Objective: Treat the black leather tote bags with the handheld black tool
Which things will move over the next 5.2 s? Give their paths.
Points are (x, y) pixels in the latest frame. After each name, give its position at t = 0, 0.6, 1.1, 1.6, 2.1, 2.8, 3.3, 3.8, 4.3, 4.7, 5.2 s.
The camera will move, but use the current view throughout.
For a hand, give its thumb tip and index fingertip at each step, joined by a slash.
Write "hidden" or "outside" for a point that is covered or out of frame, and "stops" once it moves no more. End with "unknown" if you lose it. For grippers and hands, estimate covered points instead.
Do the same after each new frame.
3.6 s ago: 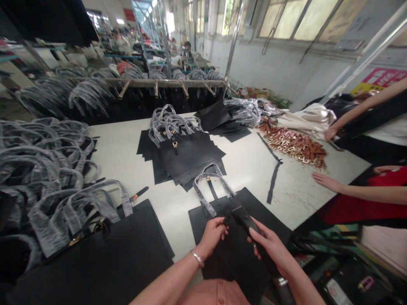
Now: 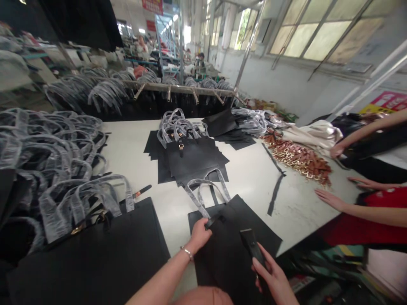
black handheld tool: (252, 247) (253, 244) (254, 241) (244, 215) (245, 211) (245, 212) (239, 206) (234, 216) (221, 218) (208, 226) (198, 225)
black leather tote bag: (230, 252) (165, 250) (104, 247) stops
black leather tote bag: hidden (224, 244) (224, 244) (223, 241) (230, 221) (222, 228) (220, 231) (224, 232) (226, 238) stops

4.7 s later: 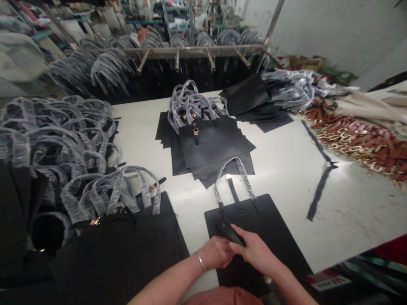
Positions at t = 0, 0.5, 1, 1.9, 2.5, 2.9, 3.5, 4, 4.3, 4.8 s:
black handheld tool: (231, 234) (220, 232) (231, 229) (264, 224) (258, 241) (262, 238) (255, 240) (258, 242) (263, 231) (264, 237)
black leather tote bag: (251, 244) (252, 244) (253, 247) (252, 221) (254, 254) (253, 255) (253, 252) stops
left hand: (231, 256)/(232, 255) (231, 257)/(231, 254) (208, 224)/(212, 219) (230, 197)/(227, 198) (239, 228)/(240, 225) (237, 228)/(239, 225) (238, 226)/(240, 224) stops
right hand: (233, 243)/(229, 225) (220, 239)/(216, 223) (233, 241)/(232, 222) (265, 243)/(265, 221) (265, 258)/(258, 233) (265, 248)/(258, 228) (261, 253)/(252, 230) (266, 260)/(257, 234) (267, 249)/(261, 225) (269, 255)/(261, 231)

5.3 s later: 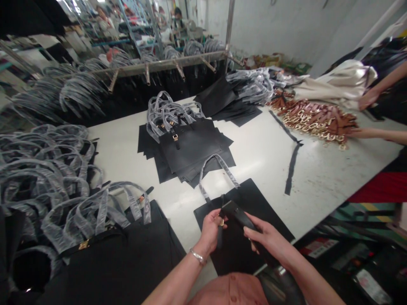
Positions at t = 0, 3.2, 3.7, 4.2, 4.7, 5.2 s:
black handheld tool: (240, 216) hidden hidden hidden (265, 213) (258, 193)
black leather tote bag: (238, 232) (253, 197) (292, 202) (259, 225) (251, 227) (248, 224)
left hand: (226, 216)/(227, 212) (229, 192)/(237, 180) (269, 174)/(266, 179) (225, 214)/(230, 215) (247, 242)/(253, 234) (249, 245)/(252, 234)

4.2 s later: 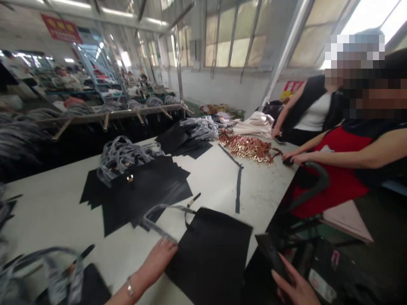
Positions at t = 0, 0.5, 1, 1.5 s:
black handheld tool: hidden (215, 241) (207, 221) (194, 244)
left hand: (175, 255)/(182, 256) (203, 285)/(209, 271) stops

